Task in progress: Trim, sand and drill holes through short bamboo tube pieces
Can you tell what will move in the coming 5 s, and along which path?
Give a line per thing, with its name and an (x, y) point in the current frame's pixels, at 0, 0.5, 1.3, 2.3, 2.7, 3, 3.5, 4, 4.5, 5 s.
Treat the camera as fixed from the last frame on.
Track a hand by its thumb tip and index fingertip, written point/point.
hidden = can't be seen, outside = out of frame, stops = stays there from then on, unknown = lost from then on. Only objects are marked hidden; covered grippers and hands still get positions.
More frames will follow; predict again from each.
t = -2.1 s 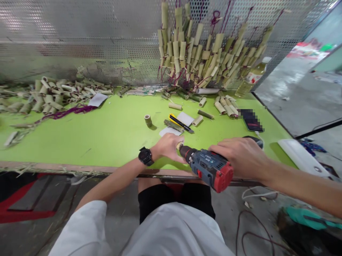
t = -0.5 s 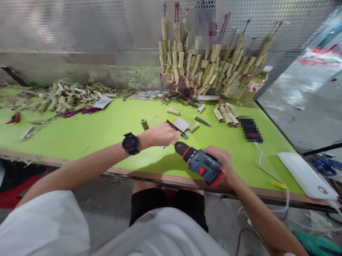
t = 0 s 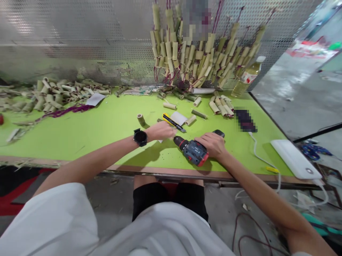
red and grey cordless drill: (196, 151) (196, 153) (197, 149) (201, 143) (201, 145) (203, 144) (202, 146) (202, 153) (204, 144) (207, 140)
short tan bamboo tube: hidden hidden (160, 123) (167, 142) (171, 138) (174, 125) (170, 127) (168, 125) (168, 123) (158, 102)
left hand: (170, 132)/(169, 136) (169, 134)/(170, 136) (171, 125)/(167, 123) (169, 146)/(167, 146) (174, 142)/(173, 136) (177, 130)/(176, 122) (174, 130)/(171, 124) (172, 127)/(170, 123) (173, 128)/(171, 124) (160, 106)/(159, 103)
right hand: (199, 141)/(194, 140) (199, 140)/(193, 140) (203, 138)/(197, 137) (206, 135)/(204, 133) (206, 135)/(204, 134) (208, 134)/(205, 133) (208, 136)/(204, 134) (208, 140)/(201, 138) (210, 136)/(204, 132) (214, 132)/(210, 129)

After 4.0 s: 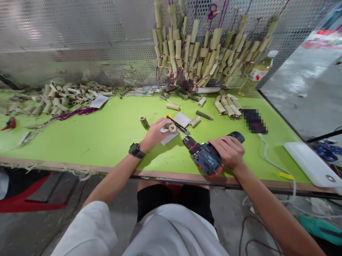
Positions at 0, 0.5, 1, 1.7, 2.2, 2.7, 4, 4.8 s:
red and grey cordless drill: (208, 158) (210, 148) (213, 144) (225, 136) (222, 138) (221, 139) (220, 139) (218, 138)
short tan bamboo tube: (172, 128) (172, 125) (161, 104) (164, 110) stops
short olive-green bamboo tube: (144, 122) (144, 122) (144, 122) (144, 122) (146, 125) (147, 115) (154, 118) (154, 118)
left hand: (175, 130)/(174, 125) (177, 131)/(175, 127) (163, 108)/(162, 105) (154, 113)/(146, 102) (154, 127)/(151, 121) (156, 120)/(152, 117) (184, 97)/(186, 97) (189, 98)/(195, 94)
right hand: (213, 144)/(207, 142) (216, 139)/(210, 135) (220, 136)/(216, 132) (227, 135)/(226, 131) (225, 136)/(224, 130) (219, 138)/(222, 131) (225, 136)/(222, 130) (223, 136)/(221, 130)

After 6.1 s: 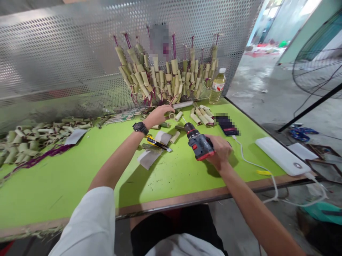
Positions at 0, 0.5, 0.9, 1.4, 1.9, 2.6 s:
red and grey cordless drill: (201, 145) (207, 141) (205, 141) (201, 141) (208, 139) (209, 140)
beige bamboo tube: (175, 137) (175, 137) (177, 137) (190, 149) (191, 144) (191, 144)
right hand: (203, 143)/(202, 138) (210, 140)/(208, 136) (206, 141)/(206, 135) (202, 142)/(204, 136) (208, 140)/(210, 135) (210, 141)/(211, 134)

